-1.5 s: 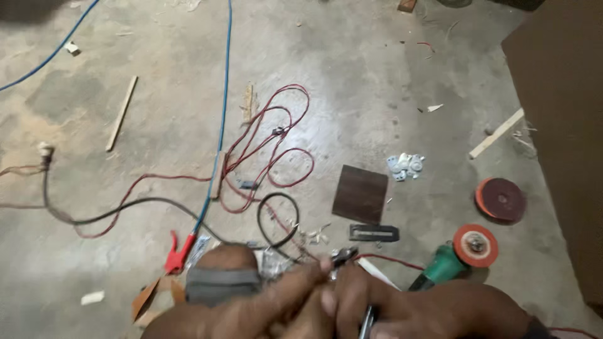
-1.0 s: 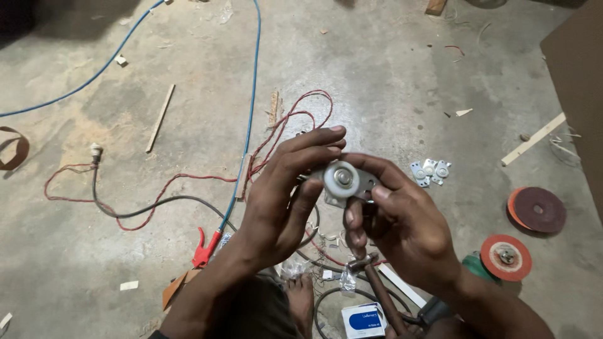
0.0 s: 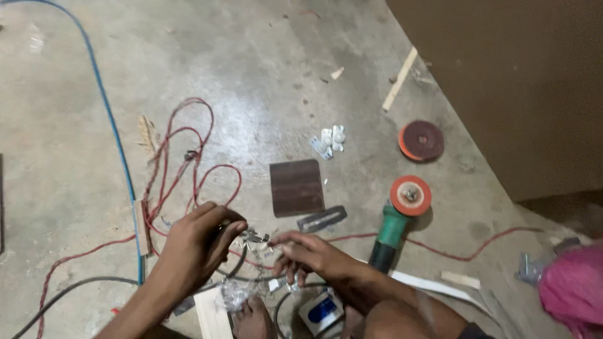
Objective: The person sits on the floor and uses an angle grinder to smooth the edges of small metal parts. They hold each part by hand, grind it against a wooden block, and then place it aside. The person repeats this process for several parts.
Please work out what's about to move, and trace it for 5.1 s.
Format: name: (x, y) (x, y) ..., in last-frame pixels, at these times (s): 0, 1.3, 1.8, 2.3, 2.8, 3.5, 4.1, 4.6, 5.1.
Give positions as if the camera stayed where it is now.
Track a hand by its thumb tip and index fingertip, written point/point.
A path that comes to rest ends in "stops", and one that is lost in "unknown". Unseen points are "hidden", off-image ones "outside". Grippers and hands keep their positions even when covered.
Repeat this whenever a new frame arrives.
metal roller bracket with white wheel: (253, 235) (305, 175) (305, 175) (305, 175) (278, 174) (332, 149) (327, 144) (331, 151) (328, 151)
green angle grinder with orange disc: (393, 226) (408, 188) (428, 209) hidden hidden (450, 173) (437, 179) (411, 183) (382, 177)
dark slotted metal plate: (322, 219) (322, 219) (358, 204) (286, 186) (233, 174) stops
left hand: (241, 224)/(238, 224) (385, 230)/(379, 220) (357, 213)/(354, 202) (306, 181)/(303, 171) (302, 175)/(302, 167) (399, 233)/(395, 216) (331, 161)/(316, 151) (327, 161)/(326, 147) (328, 162)/(326, 154)
right hand: (282, 244)/(270, 242) (392, 203)/(393, 198) (430, 180)/(392, 180) (427, 172)/(390, 172) unknown

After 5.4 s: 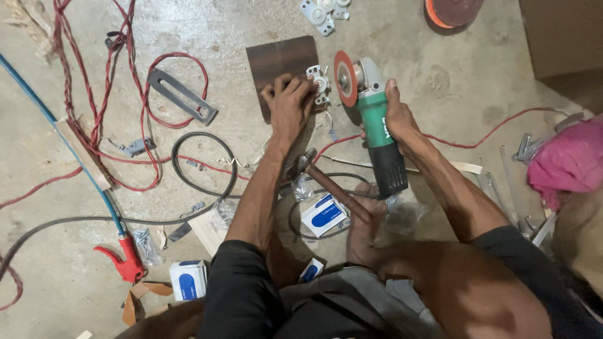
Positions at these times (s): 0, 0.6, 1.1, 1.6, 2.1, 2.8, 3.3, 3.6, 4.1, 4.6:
green angle grinder with orange disc: (377, 120) (369, 116) (369, 116) (366, 114) (367, 115) (366, 111) (369, 112) (369, 111) (369, 115) (370, 117)
right hand: (394, 81)/(365, 114) (384, 76)/(359, 111) (382, 76)/(359, 113) (379, 74)/(356, 110) (380, 74)/(358, 108) (378, 72)/(363, 106) (379, 72)/(366, 106) (380, 72)/(367, 107) (381, 76)/(367, 112) (380, 80)/(369, 113)

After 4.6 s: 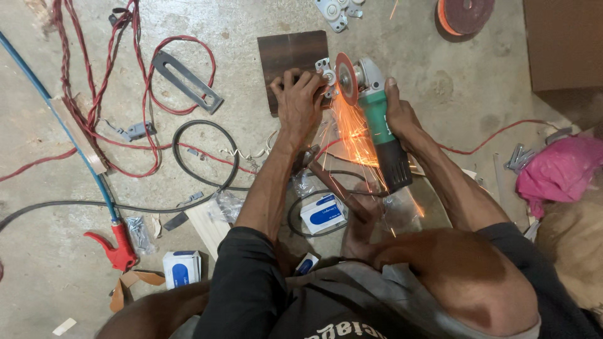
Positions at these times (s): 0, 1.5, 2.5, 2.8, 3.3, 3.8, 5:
green angle grinder with orange disc: (378, 117) (376, 104) (377, 109) (375, 103) (378, 110) (380, 125) (379, 122)
right hand: (392, 80)/(376, 113) (389, 65)/(371, 101) (392, 71)/(372, 107) (389, 63)/(372, 100) (391, 72)/(375, 106) (396, 86)/(370, 122) (393, 84)/(373, 118)

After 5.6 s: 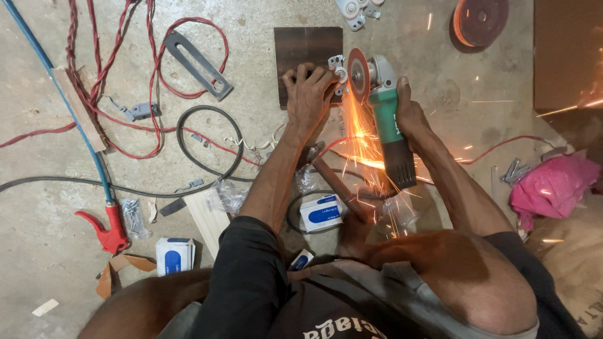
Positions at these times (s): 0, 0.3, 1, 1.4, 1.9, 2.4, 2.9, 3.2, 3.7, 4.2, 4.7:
green angle grinder with orange disc: (386, 116) (385, 111) (385, 102) (388, 108) (387, 122) (388, 123) (387, 122) (388, 122) (389, 118) (389, 114) (388, 106)
right hand: (406, 78)/(382, 111) (405, 74)/(379, 106) (402, 61)/(380, 97) (404, 68)/(382, 102) (407, 84)/(381, 119) (407, 85)/(378, 120) (406, 85)/(381, 119) (405, 86)/(384, 120) (405, 81)/(385, 113) (407, 77)/(382, 109) (406, 66)/(382, 100)

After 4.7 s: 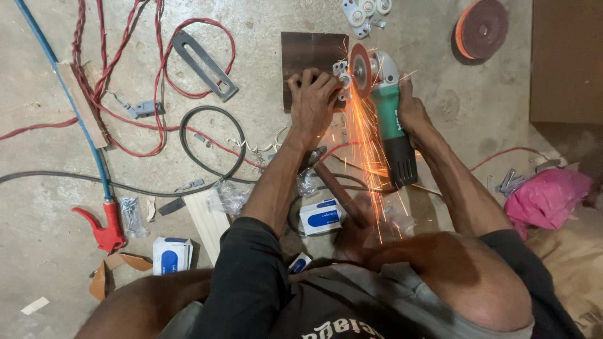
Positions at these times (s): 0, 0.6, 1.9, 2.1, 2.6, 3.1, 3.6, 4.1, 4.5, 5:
green angle grinder with orange disc: (388, 112) (387, 108) (389, 129) (388, 125) (389, 117) (387, 109) (388, 112) (390, 129) stops
right hand: (407, 73)/(382, 106) (405, 70)/(381, 104) (406, 92)/(381, 124) (407, 89)/(380, 118) (409, 79)/(382, 111) (406, 74)/(381, 105) (408, 74)/(383, 107) (408, 93)/(381, 122) (412, 98)/(382, 130) (408, 98)/(380, 129)

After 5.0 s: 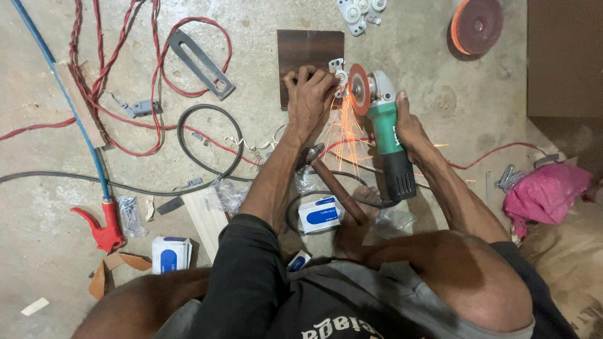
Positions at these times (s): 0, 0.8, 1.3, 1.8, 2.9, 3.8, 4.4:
green angle grinder with orange disc: (385, 128) (385, 126) (384, 118) (385, 107) (386, 124) (388, 111) (387, 109)
right hand: (403, 92)/(376, 124) (403, 90)/(381, 121) (404, 81)/(379, 112) (403, 69)/(378, 101) (407, 86)/(380, 117) (406, 72)/(378, 109) (405, 71)/(380, 104)

